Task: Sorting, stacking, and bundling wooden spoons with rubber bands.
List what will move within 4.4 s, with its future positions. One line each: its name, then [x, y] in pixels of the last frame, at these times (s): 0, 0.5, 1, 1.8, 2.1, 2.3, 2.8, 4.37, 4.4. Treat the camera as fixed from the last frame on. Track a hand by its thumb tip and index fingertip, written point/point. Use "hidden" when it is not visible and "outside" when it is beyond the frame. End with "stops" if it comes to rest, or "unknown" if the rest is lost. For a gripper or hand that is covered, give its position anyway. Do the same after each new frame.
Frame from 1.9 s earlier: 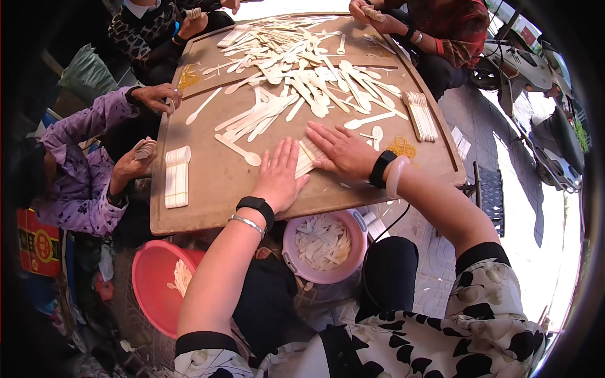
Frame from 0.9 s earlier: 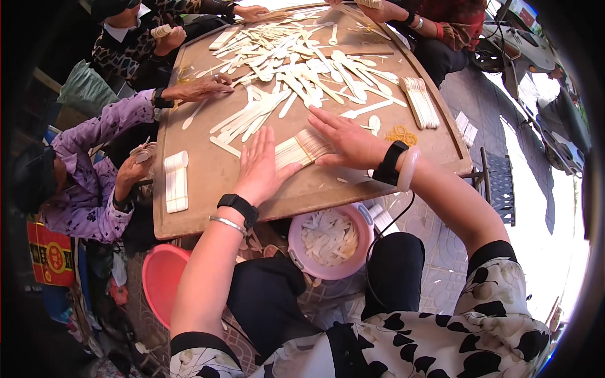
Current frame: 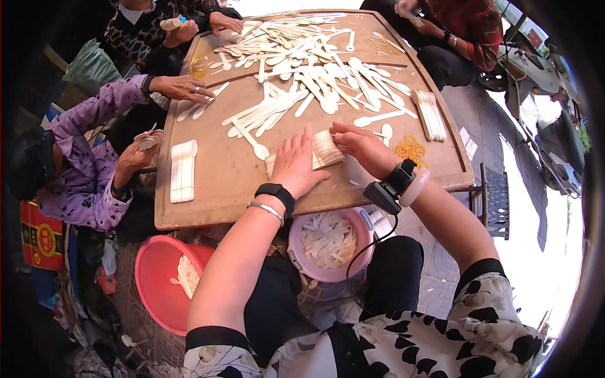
banded bundle of wooden spoons: [314, 152] [312, 129] [316, 129] [322, 160] [321, 162] [315, 165] [304, 169] [390, 234] [387, 234]
left hand: [325, 174]/[306, 126] [328, 143]/[293, 115] [333, 145]/[299, 115] [322, 180]/[313, 143] [328, 181]/[316, 132] [334, 186]/[314, 132] [314, 208]/[287, 164] [349, 223]/[345, 187] [349, 223]/[346, 186]
right hand: [337, 136]/[332, 126] [290, 80]/[285, 52] [298, 99]/[298, 85] [343, 177]/[331, 134] [342, 177]/[328, 142] [339, 181]/[326, 142] [327, 186]/[321, 142] [397, 243]/[403, 230] [397, 243]/[400, 231]

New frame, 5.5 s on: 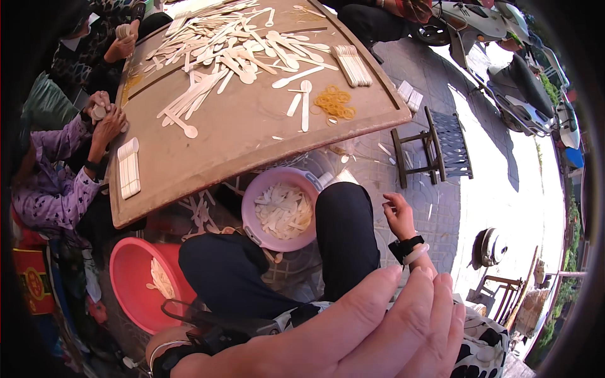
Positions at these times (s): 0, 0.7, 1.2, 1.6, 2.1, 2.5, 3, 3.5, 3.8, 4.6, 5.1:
wooden spoon: [298, 76] [298, 76] [298, 76] [298, 76] [298, 76] [298, 76] [300, 88] [242, 110] [231, 104] [196, 95] [121, 263]
wooden spoon: hidden hidden hidden hidden hidden hidden hidden hidden [291, 69] [227, 100] [132, 296]
left hand: [390, 351]/[409, 335] [344, 354]/[395, 328] [315, 205]/[320, 204] [330, 211]/[330, 208] [295, 132]/[288, 125] [293, 124]/[289, 121] [285, 104]/[283, 103] [244, 134]/[248, 139] [238, 122]/[245, 127] [189, 120]/[200, 124] [120, 287]/[132, 288]
right hand: [386, 206]/[385, 196] [391, 182]/[388, 168] [366, 196]/[368, 172] [374, 217]/[370, 194] [393, 249]/[391, 235] [380, 253]/[378, 243] [330, 84]/[327, 78] [290, 86]/[289, 85] [293, 86]/[295, 84] [229, 97]/[235, 101] [174, 164]/[179, 162]

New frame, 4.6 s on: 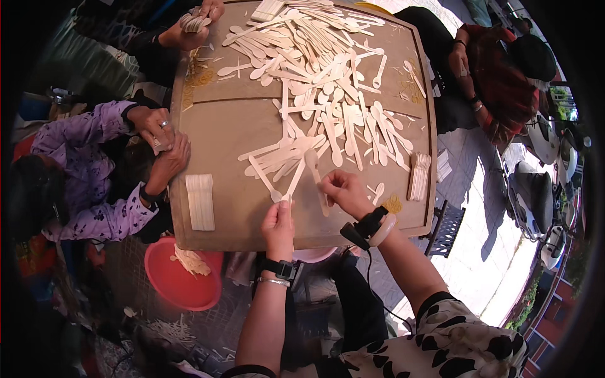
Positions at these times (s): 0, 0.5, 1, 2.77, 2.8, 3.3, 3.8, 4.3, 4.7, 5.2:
wooden spoon: [296, 180] [177, 273] hidden hidden hidden hidden hidden hidden hidden hidden
wooden spoon: [318, 183] [188, 299] hidden hidden hidden hidden hidden hidden hidden hidden
wooden spoon: [265, 179] [265, 179] [275, 180] [281, 184] [281, 184] hidden hidden hidden hidden hidden
green woven sack: [382, 325] [382, 325] [382, 325] [382, 325] [382, 325] [382, 325] [382, 325] [382, 325] [366, 335] [361, 312]
left hand: [283, 201]/[292, 208] [177, 292]/[185, 290] [191, 285]/[194, 282] [252, 246]/[258, 242] [259, 241]/[266, 238] [292, 171]/[282, 163] [412, 285]/[403, 278] [439, 336]/[435, 333] [388, 358]/[383, 354] [371, 315]/[367, 313]
right hand: [320, 185]/[324, 187] [262, 232]/[265, 229] [284, 179]/[287, 174] [335, 178]/[334, 176] [336, 182]/[335, 180] [393, 288]/[392, 285] [429, 333]/[425, 331] [379, 361]/[373, 370] [409, 330]/[402, 327] [352, 334]/[346, 329]

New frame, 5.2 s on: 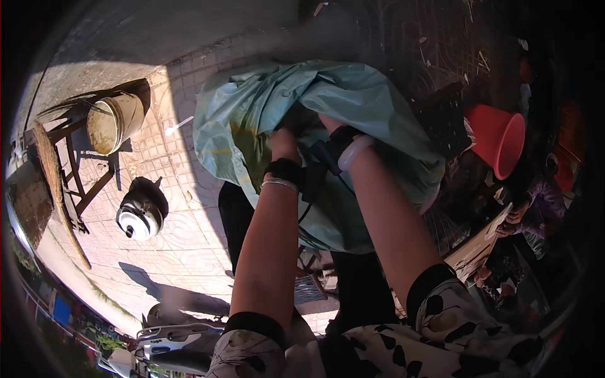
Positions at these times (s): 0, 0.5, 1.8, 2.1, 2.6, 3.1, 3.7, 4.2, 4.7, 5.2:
green woven sack: [317, 142] [314, 144] [300, 160] [301, 158] [298, 166] [300, 161] [304, 170] [337, 235] stops
large handful of loose wooden spoons: hidden hidden hidden hidden hidden hidden [273, 186] [315, 235] [337, 284] [353, 316]
left hand: [287, 143]/[288, 135] [288, 113]/[284, 100] [274, 129]/[272, 126] [267, 130]/[268, 130] [254, 140]/[259, 142] [242, 132]/[252, 135] [250, 117]/[270, 128] [291, 150]/[307, 156] [343, 252]/[335, 207] [374, 320]/[356, 250]

